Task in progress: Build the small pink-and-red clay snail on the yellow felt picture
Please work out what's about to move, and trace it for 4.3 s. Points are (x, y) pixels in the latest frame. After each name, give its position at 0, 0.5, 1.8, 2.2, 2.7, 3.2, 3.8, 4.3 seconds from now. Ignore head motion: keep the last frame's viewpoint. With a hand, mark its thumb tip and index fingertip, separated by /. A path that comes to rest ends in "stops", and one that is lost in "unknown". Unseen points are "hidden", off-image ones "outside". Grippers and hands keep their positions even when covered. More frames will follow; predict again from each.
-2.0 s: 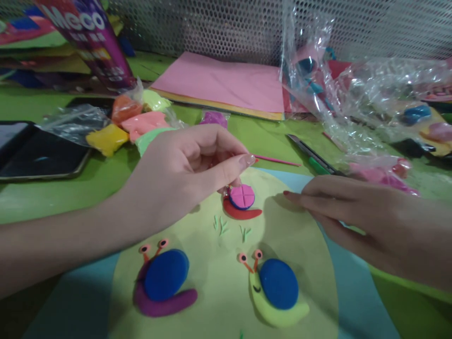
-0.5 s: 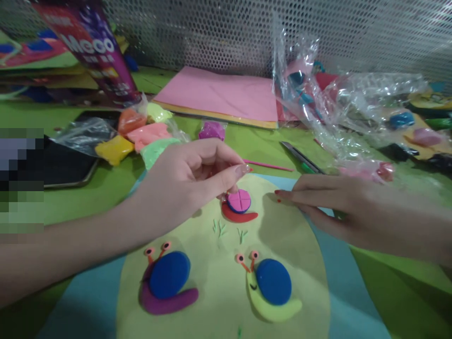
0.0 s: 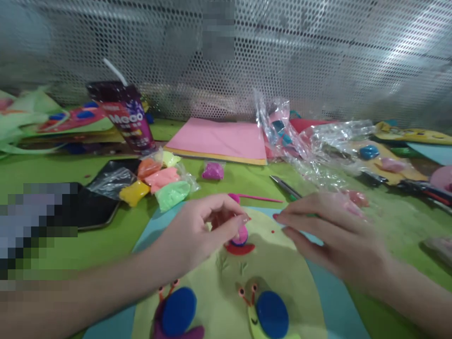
small red clay lump: (246, 218) (262, 244) (267, 260) (265, 248) (266, 251) (261, 233) (237, 202) (216, 175)
tiny red clay dot: hidden hidden hidden hidden hidden hidden (269, 238) (162, 287)
left hand: (246, 218)/(244, 224) (257, 244)/(256, 251) (264, 263)/(260, 268) (264, 250)/(259, 256) (266, 246)/(257, 251) (258, 227)/(252, 234) (242, 200)/(235, 209) (222, 179)/(219, 182)
right hand: (288, 229)/(277, 225) (274, 254)/(270, 253) (273, 267)/(274, 270) (300, 269)/(270, 261) (287, 258)/(274, 267) (275, 235)/(269, 243) (277, 230)/(271, 238) (183, 269)/(183, 268)

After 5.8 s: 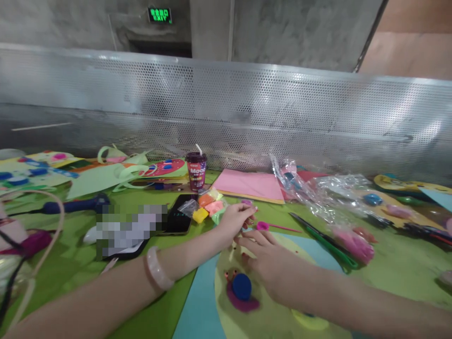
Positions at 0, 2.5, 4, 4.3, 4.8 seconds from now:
small red clay lump: hidden hidden (272, 223) (272, 226) (257, 209)
left hand: (257, 208)/(254, 213) (260, 208)/(254, 216) (271, 220)/(265, 227) (273, 221)/(265, 228) (259, 210)/(258, 213)
right hand: (257, 271)/(240, 264) (286, 213)/(282, 198) (272, 225)/(270, 226) (271, 227)/(273, 231) (273, 216)/(275, 218)

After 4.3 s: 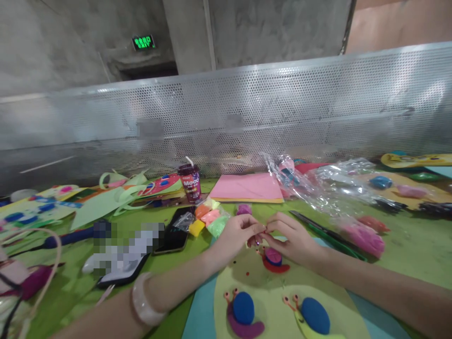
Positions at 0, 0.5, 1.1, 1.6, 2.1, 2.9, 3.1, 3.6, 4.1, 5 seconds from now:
small red clay lump: (266, 229) (251, 213) (254, 214) (251, 214) (250, 214) (261, 222) stops
left hand: (265, 224)/(259, 232) (252, 213)/(253, 216) (250, 219)/(255, 215) (251, 214)/(250, 216) (253, 213)/(249, 214) (262, 223)/(257, 223) (262, 222)/(258, 221) (260, 220)/(259, 224) stops
right hand: (265, 230)/(267, 234) (268, 218)/(270, 219) (265, 214)/(269, 216) (265, 213)/(266, 214) (262, 221)/(264, 218) (263, 221)/(263, 227) (267, 218)/(266, 224) (266, 219)/(263, 223) (266, 221)/(258, 221) (267, 222)/(265, 227)

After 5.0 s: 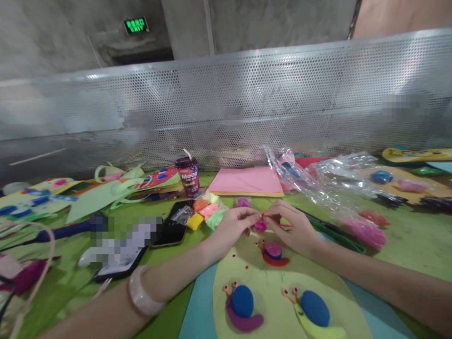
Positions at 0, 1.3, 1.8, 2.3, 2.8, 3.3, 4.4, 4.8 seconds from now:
small red clay lump: (262, 216) (261, 216) (257, 214) (254, 208) (255, 209) hidden hidden hidden
left hand: (263, 215)/(262, 219) (264, 216)/(261, 220) (261, 212)/(257, 219) (256, 206)/(254, 214) (259, 209)/(254, 213) unknown
right hand: (268, 217)/(266, 221) (267, 220)/(261, 219) (272, 200)/(271, 207) (264, 203)/(267, 209) (259, 209)/(257, 213) (267, 215)/(268, 214) (297, 160)/(302, 166) (285, 175)/(286, 179)

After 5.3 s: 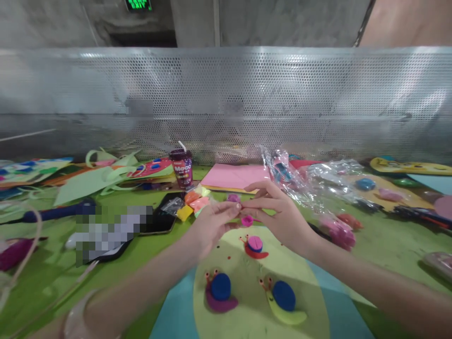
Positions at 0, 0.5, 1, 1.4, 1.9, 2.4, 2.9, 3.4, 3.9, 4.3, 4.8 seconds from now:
tiny red clay dot: hidden hidden (254, 204) (224, 294) hidden hidden hidden hidden (213, 338) stops
left hand: (244, 207)/(245, 210) (245, 213)/(244, 216) (233, 206)/(232, 207) (229, 205)/(227, 208) (232, 209)/(230, 211) (234, 211)/(233, 214) (235, 212)/(234, 215) (234, 213)/(234, 215) (239, 213)/(239, 216) (241, 217)/(241, 219) (230, 203)/(232, 205)
right hand: (248, 207)/(240, 212) (251, 213)/(245, 219) (258, 208)/(255, 209) (233, 286)/(227, 296) outside/(217, 338) (213, 322)/(211, 338) outside/(210, 331) (217, 334)/(205, 338) (250, 217)/(246, 217) (246, 218)/(243, 221) (252, 208)/(248, 203)

